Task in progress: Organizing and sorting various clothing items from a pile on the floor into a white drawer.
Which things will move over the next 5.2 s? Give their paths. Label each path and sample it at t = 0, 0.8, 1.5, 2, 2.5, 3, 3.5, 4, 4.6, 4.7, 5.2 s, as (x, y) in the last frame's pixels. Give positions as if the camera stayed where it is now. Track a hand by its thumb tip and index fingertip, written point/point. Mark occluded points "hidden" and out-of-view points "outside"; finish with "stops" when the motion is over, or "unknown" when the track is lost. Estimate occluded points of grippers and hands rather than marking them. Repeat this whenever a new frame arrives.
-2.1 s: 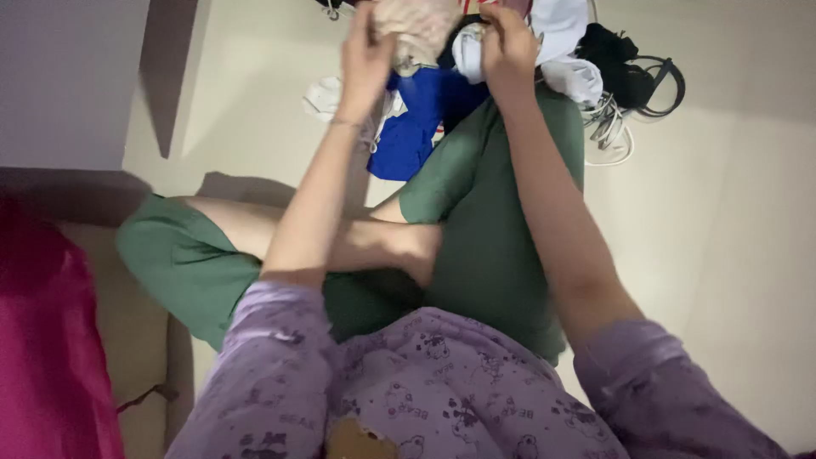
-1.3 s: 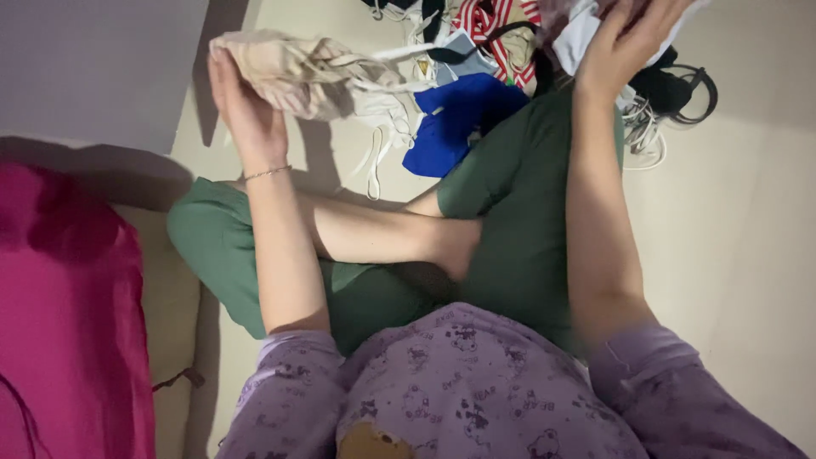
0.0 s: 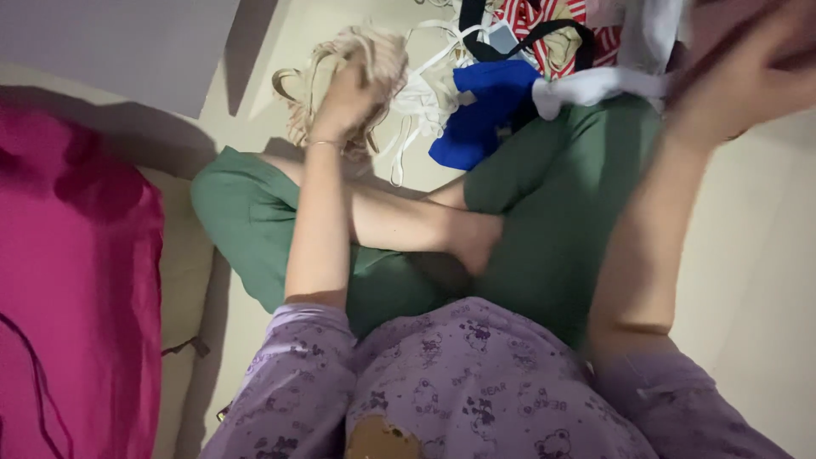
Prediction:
beige and pink striped garment: (347, 79) (343, 87) (311, 100) stops
mauve underwear: hidden (438, 81) (441, 80) (372, 54) (283, 91) (333, 81) (347, 63) (400, 55) stops
royal blue garment: (482, 110) (482, 110) (488, 106) (510, 96) (475, 116) (492, 86) (600, 60) (538, 79) (565, 82) stops
left hand: (384, 78)/(360, 44) (387, 89)/(364, 45) (429, 123)/(441, 88) (327, 50)/(326, 33) (245, 52)/(242, 48) (327, 82)/(341, 71) (312, 48)/(324, 44) (393, 105)/(387, 82) (392, 112)/(391, 93) (393, 111)/(391, 92) (401, 110)/(401, 95)

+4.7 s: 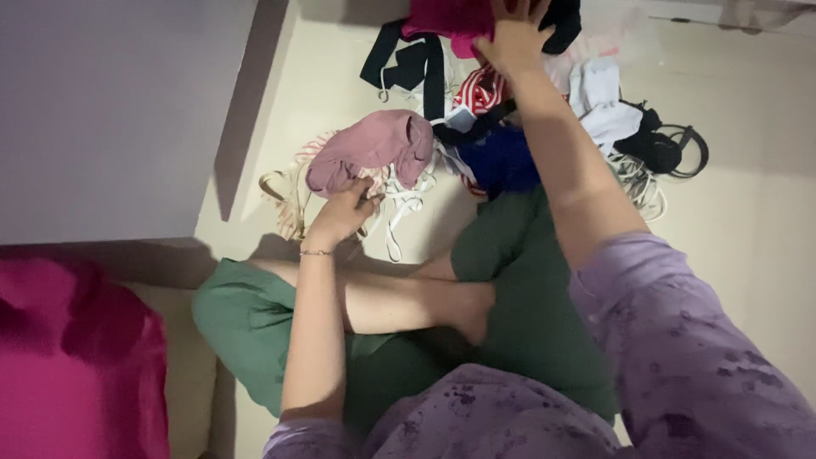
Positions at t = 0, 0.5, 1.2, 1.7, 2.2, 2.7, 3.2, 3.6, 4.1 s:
beige and pink striped garment: (298, 191) (298, 191) (298, 191) (298, 191) (298, 191) (304, 197) (310, 197) (344, 192) (353, 183)
hot pink garment: (451, 18) (455, 20) (482, 101) (419, 272) stops
large black garment: (561, 23) (546, 25) (441, 123) (448, 118) (436, 189) (502, 128) (524, 108) (531, 105) (531, 105)
left hand: (377, 199)/(373, 179) (385, 197)/(382, 181) (378, 188)/(379, 170) (380, 195)/(380, 182) (375, 197)/(368, 182) (369, 211)/(363, 197) (350, 177)/(360, 171) (350, 172)/(348, 163) (350, 173)/(345, 162)
right hand: (476, 39)/outside (480, 42)/(475, 15) (538, 67)/(513, 64) (470, 148)/(463, 147) (444, 180)/(429, 177) (534, 97)/(521, 87) (564, 83)/(581, 69) (446, 163)/(437, 139) (446, 167)/(437, 170)

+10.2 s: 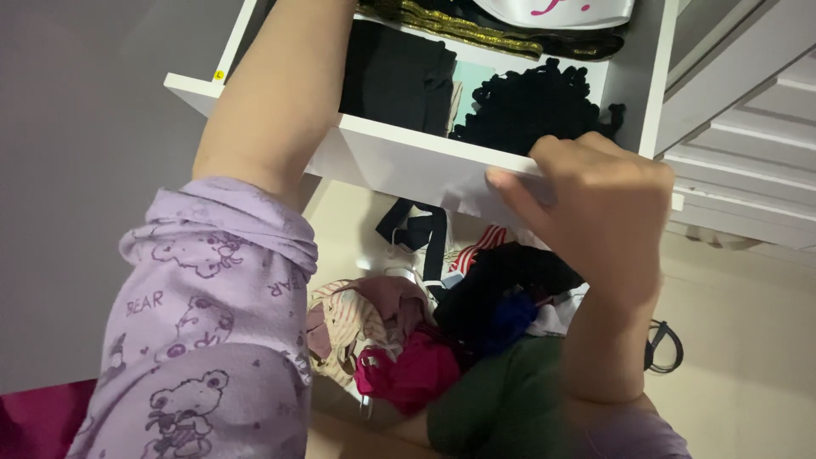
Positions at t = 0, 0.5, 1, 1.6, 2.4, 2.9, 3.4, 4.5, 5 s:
white drawer: (414, 163) (428, 166) (415, 169) (459, 248) hidden hidden hidden hidden hidden
white bag with blue logo: hidden hidden hidden (329, 290) (382, 278) (382, 278) (382, 278) (396, 233) (317, 278)
shiny pink bikini: hidden hidden hidden outside (267, 431) (306, 376) (331, 340) (199, 349) (199, 349)
right hand: (485, 166)/(555, 192) (494, 164)/(558, 189) (499, 158)/(560, 179) (409, 357)/(408, 325) (440, 358)/(430, 338) (435, 350)/(430, 332) (437, 352)/(429, 334) (411, 241)/(416, 244) (310, 330)/(320, 329)

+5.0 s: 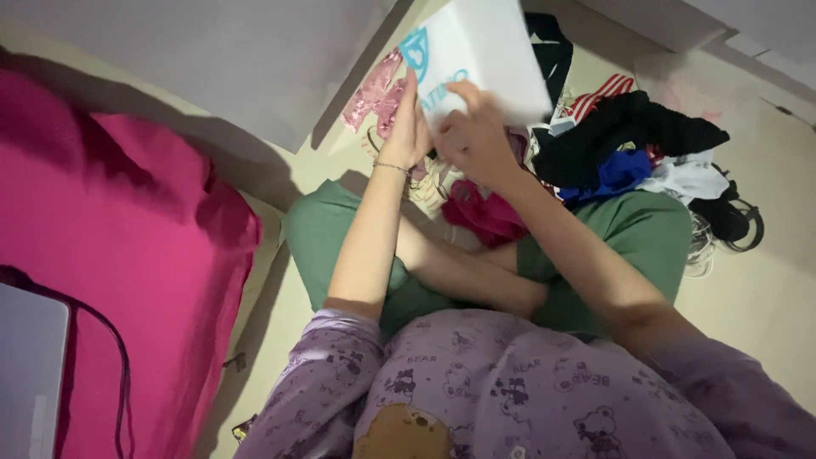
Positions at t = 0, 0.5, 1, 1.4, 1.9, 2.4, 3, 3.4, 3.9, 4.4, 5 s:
white bag with blue logo: (478, 61) (474, 92) (502, 93) (483, 145) (492, 117) (494, 128) (453, 130) (560, 52) (507, 19) (500, 32) (500, 32)
small black string bikini top: (446, 132) (446, 132) (446, 132) (446, 132) (446, 132) (446, 132) (446, 132) (446, 132) (446, 132) (453, 124) (439, 90)
left hand: (413, 73)/(428, 67) (447, 85)/(457, 82) (419, 68)/(426, 72) (438, 93)/(448, 96) (450, 92)/(449, 89) (443, 87)/(466, 107) (421, 70)/(447, 88) (402, 70)/(428, 87) (405, 82)/(421, 75) (451, 115)/(447, 107) (429, 91)/(430, 86)
right hand: (441, 132)/(447, 134) (505, 93)/(511, 70) (536, 91)/(551, 35) (462, 205)/(442, 192) (567, 88)/(511, 109) (451, 155)/(436, 124) (500, 158)/(527, 131) (623, 63)/(609, 49) (566, 9)/(542, 21) (555, 54)/(558, 22) (552, 109)/(562, 67)

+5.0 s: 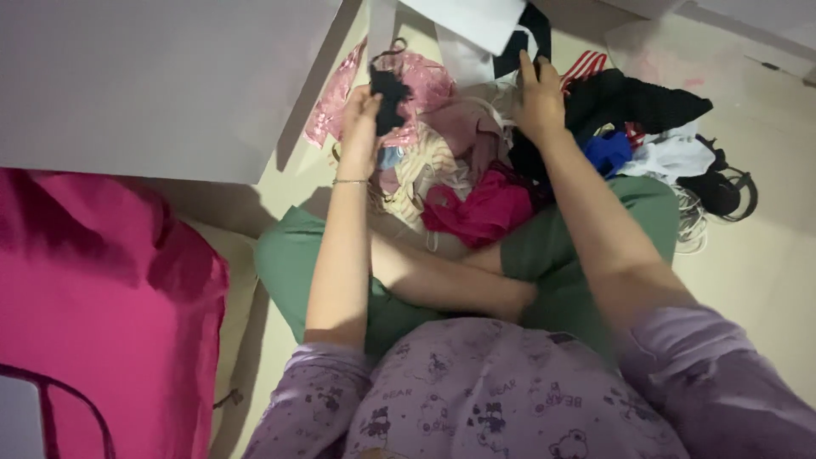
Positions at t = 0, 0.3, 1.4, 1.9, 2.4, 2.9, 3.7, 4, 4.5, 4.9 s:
mauve underwear: (474, 133) (454, 126) (502, 106) stops
royal blue garment: (607, 150) (607, 150) (565, 167) (560, 183) stops
white garment: (666, 156) (666, 156) (666, 156) (666, 156) (666, 156) (666, 156) (646, 140) (663, 147) stops
large black garment: (627, 105) (627, 105) (627, 105) (627, 105) (627, 105) (627, 105) (557, 74) (576, 104) (589, 133) (589, 133)
small black string bikini top: (389, 99) (403, 122) (414, 154) (439, 173) (458, 180) stops
left hand: (382, 100)/(383, 93) (398, 123)/(397, 109) (400, 183)/(404, 133) (435, 185)/(428, 162) (450, 197)/(446, 159) (572, 174)/(575, 159) (546, 71)/(543, 54) (569, 133)/(564, 127) (412, 206)/(395, 189) (418, 202)/(414, 176)
right hand: (518, 99)/(522, 53) (466, 162)/(470, 135) (595, 133)/(579, 128) (625, 160)/(658, 136) (596, 146)/(591, 132) (588, 137)/(589, 133) (677, 134)/(690, 115) (598, 150)/(631, 110) (591, 163)/(605, 135) (510, 225)/(500, 197)

